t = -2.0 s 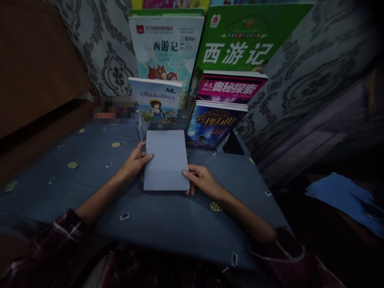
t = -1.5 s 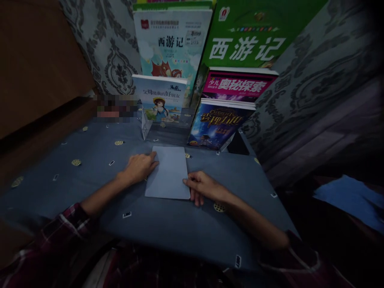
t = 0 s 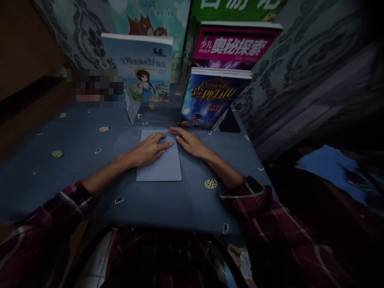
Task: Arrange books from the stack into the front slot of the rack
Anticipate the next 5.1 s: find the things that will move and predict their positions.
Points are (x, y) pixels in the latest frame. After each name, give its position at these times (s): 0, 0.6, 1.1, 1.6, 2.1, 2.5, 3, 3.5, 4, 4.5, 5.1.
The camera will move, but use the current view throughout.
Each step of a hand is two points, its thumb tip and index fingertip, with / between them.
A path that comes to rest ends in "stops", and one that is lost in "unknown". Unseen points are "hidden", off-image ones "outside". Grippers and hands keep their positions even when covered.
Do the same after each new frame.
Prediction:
plain grey-blue notebook: (159, 155) (159, 155) (159, 155) (159, 155) (143, 159) (143, 155) (144, 155) (144, 156) (145, 154) stops
left hand: (165, 150)/(173, 145) (168, 169)/(181, 169) (149, 155)/(158, 147) (149, 155)/(156, 146) (154, 151)/(157, 147) (164, 166)/(163, 158) (166, 160)/(162, 163) (159, 156)/(159, 159) (135, 150)/(138, 145) (150, 180)/(154, 168) (149, 177)/(153, 178)
right hand: (174, 136)/(167, 128) (175, 138)/(167, 132) (141, 203)/(128, 194) (179, 180)/(168, 175) (149, 199)/(138, 196) (180, 153)/(174, 151) (182, 149)/(173, 145) (173, 166)/(166, 163) (173, 142)/(166, 146) (169, 148)/(161, 147) (162, 173)/(151, 175)

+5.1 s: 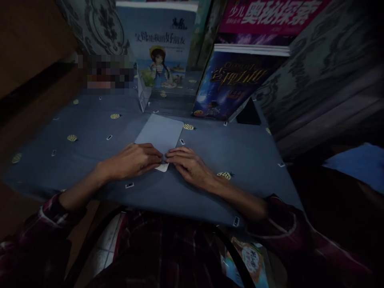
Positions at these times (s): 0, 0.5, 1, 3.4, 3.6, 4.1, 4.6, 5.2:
plain grey-blue notebook: (158, 142) (159, 141) (156, 144) (158, 28) (159, 38) (161, 50) stops
left hand: (160, 164)/(163, 166) (154, 150)/(157, 142) (149, 130)/(150, 123) (137, 42)/(137, 40) (138, 47)/(137, 48) (140, 51)/(137, 39) (138, 49)/(137, 41) (138, 47)/(136, 42)
right hand: (173, 162)/(161, 163) (170, 163)/(164, 159) (169, 158)/(166, 145) (186, 40)/(182, 38) (184, 43)/(185, 47) (183, 43)/(185, 44) (172, 48)/(180, 29) (172, 67)/(189, 34)

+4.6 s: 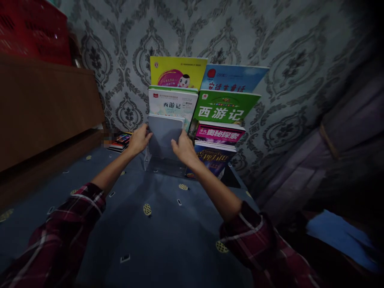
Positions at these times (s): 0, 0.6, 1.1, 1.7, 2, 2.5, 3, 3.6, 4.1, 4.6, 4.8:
left hand: (150, 134)/(150, 130) (150, 134)/(149, 130) (151, 134)/(149, 131) (151, 134)/(150, 130) (151, 134)/(150, 131) (151, 134)/(150, 131) (149, 137)/(148, 134) (148, 140)/(147, 136) (151, 153)/(149, 153) unknown
right hand: (172, 139)/(176, 130) (171, 147)/(181, 132) (172, 149)/(175, 137) (171, 149)/(175, 137) (171, 149)/(175, 137) (171, 151)/(175, 138) (172, 154)/(175, 140) (173, 156)/(174, 142) (171, 162)/(172, 148) (161, 195)/(154, 186) (161, 195)/(155, 188)

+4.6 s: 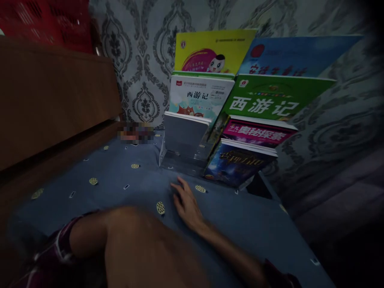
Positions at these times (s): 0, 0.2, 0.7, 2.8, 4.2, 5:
red and black folk culture book: (136, 131) (136, 131) (137, 129) hidden (139, 189) (177, 204)
right hand: (175, 195)/(169, 185) (176, 196)/(169, 186) (176, 196)/(168, 189) (173, 196)/(166, 194) (184, 196)/(177, 190) (230, 208)/(226, 200)

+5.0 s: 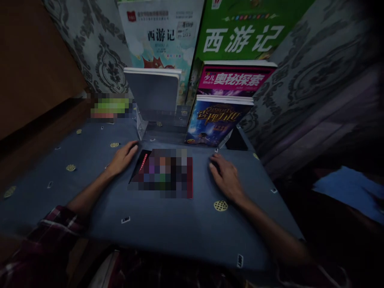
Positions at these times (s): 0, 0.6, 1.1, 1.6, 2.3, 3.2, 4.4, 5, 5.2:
left hand: (139, 147)/(141, 142) (148, 159)/(152, 153) (145, 150)/(152, 145) (148, 155)/(154, 152) (152, 156)/(157, 155) (168, 178)/(194, 185) (145, 150)/(149, 150) stops
right hand: (210, 165)/(208, 159) (188, 177)/(182, 166) (185, 168)/(181, 160) (151, 167)/(149, 155) (190, 165)/(185, 156) (189, 166)/(185, 155) (146, 179)/(132, 178) (151, 190)/(136, 187) (166, 193)/(153, 185)

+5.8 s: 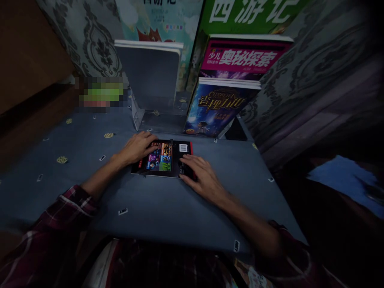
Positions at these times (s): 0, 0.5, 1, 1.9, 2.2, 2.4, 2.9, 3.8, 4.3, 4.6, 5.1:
red and black folk culture book: (163, 158) (163, 165) (163, 165) (175, 154) (159, 164) (161, 165) (162, 159) (161, 175) (160, 171) stops
left hand: (157, 146)/(158, 141) (157, 156)/(153, 151) (160, 189)/(166, 164) (143, 164)/(160, 157) (142, 145)/(147, 141) (138, 143)/(138, 142) (140, 141)/(140, 140) (174, 143)/(174, 145) (150, 148)/(157, 145) (149, 145)/(155, 143) (149, 145)/(152, 144)
right hand: (180, 174)/(177, 160) (178, 181)/(176, 163) (178, 183)/(175, 164) (192, 163)/(194, 142) (189, 166)/(187, 170) (191, 165)/(190, 170) (189, 167)/(187, 167) (184, 169)/(180, 163) (176, 172)/(167, 168) (166, 166)/(158, 161) (166, 159)/(164, 148)

